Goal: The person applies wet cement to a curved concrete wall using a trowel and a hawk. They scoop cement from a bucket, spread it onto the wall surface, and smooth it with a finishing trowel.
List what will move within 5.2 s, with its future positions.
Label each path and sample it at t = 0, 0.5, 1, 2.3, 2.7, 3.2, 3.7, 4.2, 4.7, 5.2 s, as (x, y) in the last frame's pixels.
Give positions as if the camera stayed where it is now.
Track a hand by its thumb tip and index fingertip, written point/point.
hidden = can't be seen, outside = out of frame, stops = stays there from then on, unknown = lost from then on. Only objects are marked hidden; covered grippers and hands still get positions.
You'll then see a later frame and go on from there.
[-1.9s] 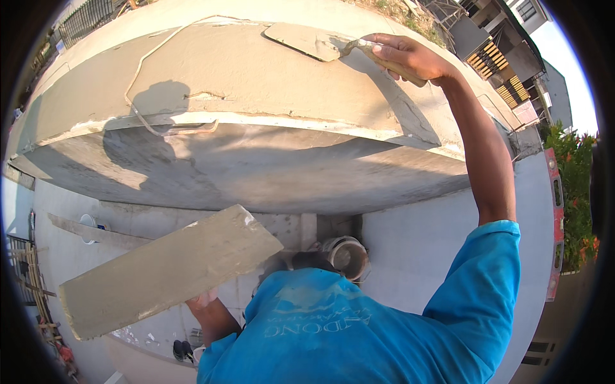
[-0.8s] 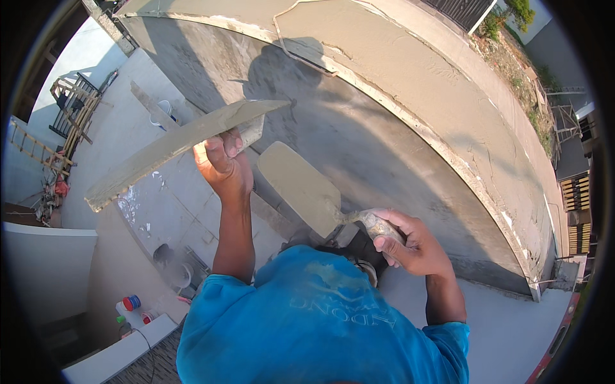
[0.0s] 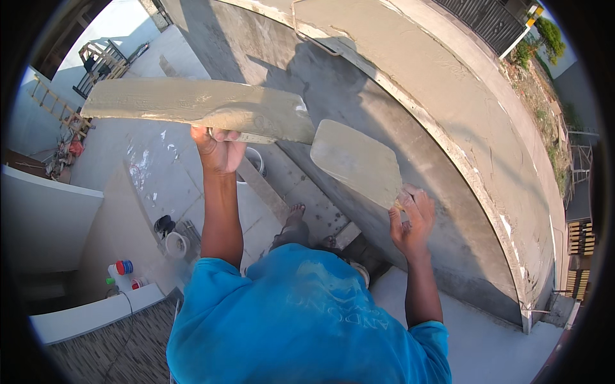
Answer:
wooden-handled cement trowel: (380, 182) (368, 149) (394, 65) (304, 132) (383, 162) (371, 143) (371, 155) (496, 118) (544, 197) (459, 336)
long rectangular plastering float: (202, 106) (272, 120) (249, 120) (218, 113) (223, 84) (268, 103) (278, 125) (277, 143) (287, 147) (411, 284)
left hand: (185, 131)/(216, 100) (275, 140)/(292, 110) (259, 140)/(262, 129) (238, 107)/(251, 93) (211, 96)/(236, 73) (272, 124)/(296, 105) (284, 132)/(302, 112) (278, 158)/(283, 143) (282, 157)/(293, 147) (389, 290)/(404, 273)
right hand: (385, 206)/(393, 196) (372, 179)/(383, 161) (417, 78)/(428, 87) (334, 157)/(323, 167) (395, 197)/(400, 179) (379, 178)/(384, 161) (384, 181)/(390, 167) (518, 134)/(514, 140) (546, 225)/(547, 221) (423, 336)/(430, 334)

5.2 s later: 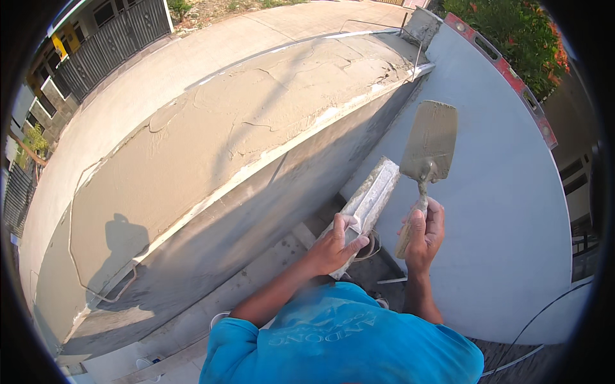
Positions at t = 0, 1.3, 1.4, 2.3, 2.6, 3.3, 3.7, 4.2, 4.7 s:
wooden-handled cement trowel: (426, 170) (296, 255) (296, 257) (253, 266) (242, 277) (229, 290) (220, 299) (222, 308) (215, 295)
long rectangular plastering float: (363, 213) (391, 55) (389, 53) (341, 68) (281, 93) (162, 172) (155, 115) (144, 150) (155, 167)
left hand: (365, 240)/(351, 217) (297, 288)/(285, 283) (295, 291)/(283, 285) (269, 301)/(258, 300) (259, 311)/(249, 305) (249, 321)/(239, 313) (245, 328)/(236, 322) (249, 335)/(240, 328) (243, 326)/(233, 317)
right hand: (418, 211)/(417, 200) (389, 43)/(394, 51) (387, 40)/(390, 48) (330, 50)/(336, 60) (260, 71)/(277, 79) (143, 143)/(161, 151) (129, 104)/(144, 104) (131, 145)/(139, 134) (113, 126)/(114, 125)

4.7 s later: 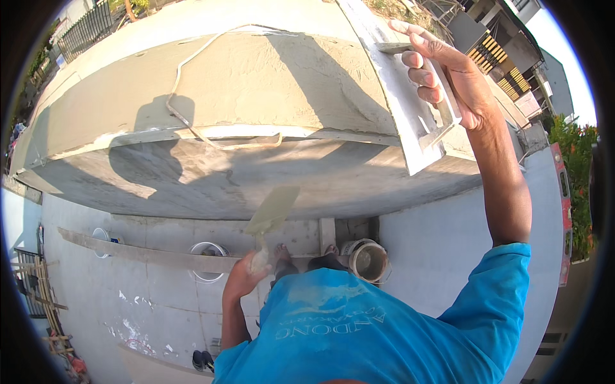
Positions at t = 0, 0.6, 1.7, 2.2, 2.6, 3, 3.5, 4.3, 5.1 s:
wooden-handled cement trowel: (263, 225) (264, 227) (306, 219) (343, 220) (358, 223) (349, 218) (346, 218) (343, 217) (329, 220)
long rectangular plastering float: (402, 86) (288, 108) (486, 147) (506, 151) (510, 156) (522, 160) (501, 144) (480, 154) (466, 123)
left hand: (271, 268)/(262, 255) (272, 268)/(263, 257) (306, 259)/(297, 250) (347, 260)/(337, 256) (360, 260)/(350, 255) (350, 256)/(339, 248) (346, 257)/(335, 250) (339, 254)/(331, 246) (329, 260)/(317, 250)
right hand: (413, 36)/(387, 29) (258, 61)/(255, 68) (485, 123)/(479, 125) (506, 135)/(501, 136) (514, 139)/(509, 143) (532, 147)/(525, 144) (510, 134)/(506, 143) (499, 143)/(490, 143) (478, 108)/(470, 113)

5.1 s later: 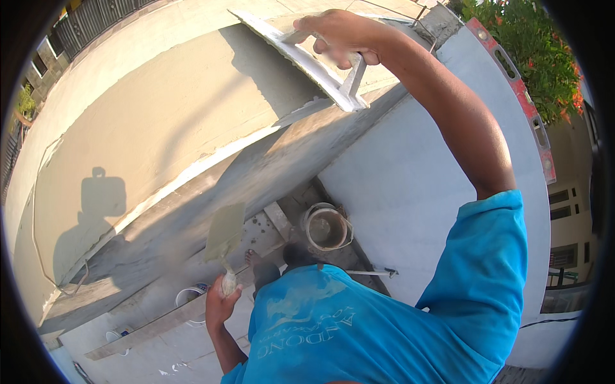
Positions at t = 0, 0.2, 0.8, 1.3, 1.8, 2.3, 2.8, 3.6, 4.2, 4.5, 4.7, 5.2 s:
wooden-handled cement trowel: (223, 248) (221, 249) (217, 249) (218, 247) (218, 250) (208, 262) (151, 301) (318, 11) (361, 1) (370, 0) outside outside
long rectangular plastering float: (300, 60) (280, 61) (386, 44) (400, 44) (332, 48) (219, 91) (72, 189) (476, 139) (482, 154) (480, 130) (447, 72) (395, 42)
bent metal rod clamp: (394, 12) (394, 12) (394, 12) (394, 12) (394, 12) (394, 12) (394, 12) (394, 12) (391, 43) (389, 60) (376, 32) (369, 38)
left hand: (241, 288)/(230, 281) (240, 288)/(228, 280) (237, 287)/(228, 285) (238, 287)/(229, 285) (235, 289)/(227, 282) (228, 300)/(218, 288) (203, 316)/(193, 313) (396, 119)/(387, 107) (444, 34)/(424, 25) (459, 9)/(434, 2) outside outside
right hand: (301, 31)/(305, 41) (291, 22)/(288, 40) (384, 29)/(380, 34) (400, 26)/(399, 36) (333, 24)/(333, 37) (199, 55)/(212, 63) (61, 147)/(60, 154) (474, 132)/(464, 126) (475, 152)/(467, 148) (498, 120)/(487, 116) (458, 47)/(449, 50) (396, 34)/(390, 32)

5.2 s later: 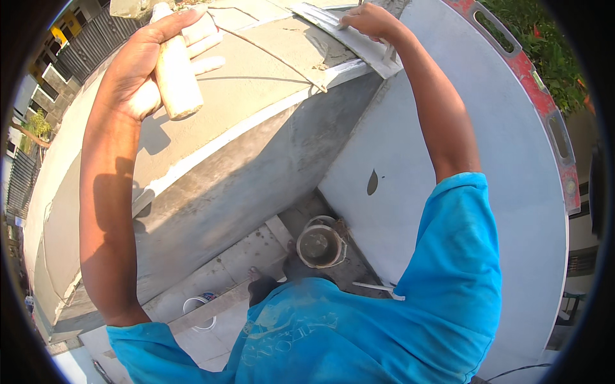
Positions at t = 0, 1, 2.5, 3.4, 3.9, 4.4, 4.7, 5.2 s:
wooden-handled cement trowel: (161, 24) (335, 125) (420, 302) (324, 239) (354, 226) (406, 92) (367, 61) (395, 201)
long rectangular plastering float: (351, 36) (409, 197) (335, 180) (296, 146) (270, 198) (299, 207) (273, 229) (255, 228)
bent metal rod clamp: (267, 52) (276, 42) stops
left hand: (190, 16)/(198, 20) (359, 232)/(356, 212) (326, 191)/(340, 192) (312, 192)/(314, 181) (295, 212)/(299, 193) (290, 209)/(290, 211) (266, 220)/(266, 225) (248, 229)/(244, 235)
right hand: (348, 26)/(344, 26) (423, 212)/(416, 199) (371, 300)/(386, 295) (312, 291)/(328, 267) (336, 264)/(351, 247) (421, 134)/(410, 134) (389, 73)/(384, 89) (403, 227)/(406, 226)

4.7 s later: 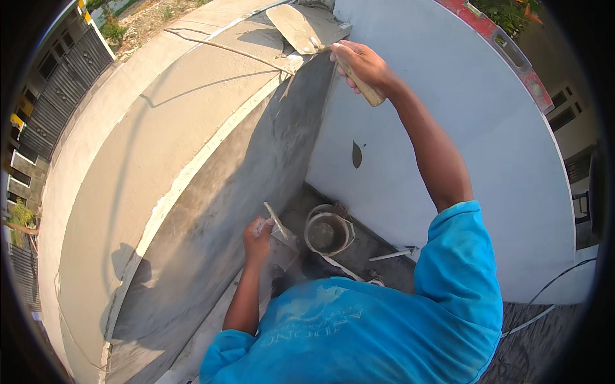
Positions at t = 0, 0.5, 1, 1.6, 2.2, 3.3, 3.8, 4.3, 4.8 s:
wooden-handled cement trowel: (312, 43) (380, 158) (358, 192) (359, 186) (357, 180) (371, 152) (353, 169) (372, 220) (360, 189)
long rectangular plastering float: (279, 226) (261, 233) (243, 267) (246, 272) (245, 274) (249, 263) (300, 203) (267, 165) (271, 154)
left hand: (270, 220)/(271, 225) (255, 235)/(254, 244) (240, 269)/(236, 280) (242, 270)/(238, 283) (242, 272)/(237, 284) (247, 265)/(246, 272) (308, 196)/(305, 181) (291, 163)/(287, 145) (299, 179)/(304, 157)
right hand: (335, 46)/(335, 62) (396, 177)/(398, 177) (363, 203)/(367, 197) (364, 197)/(367, 192) (363, 192)/(367, 187) (381, 171)/(381, 165) (343, 210)/(354, 187) (370, 246)/(377, 230) (379, 207)/(378, 194)

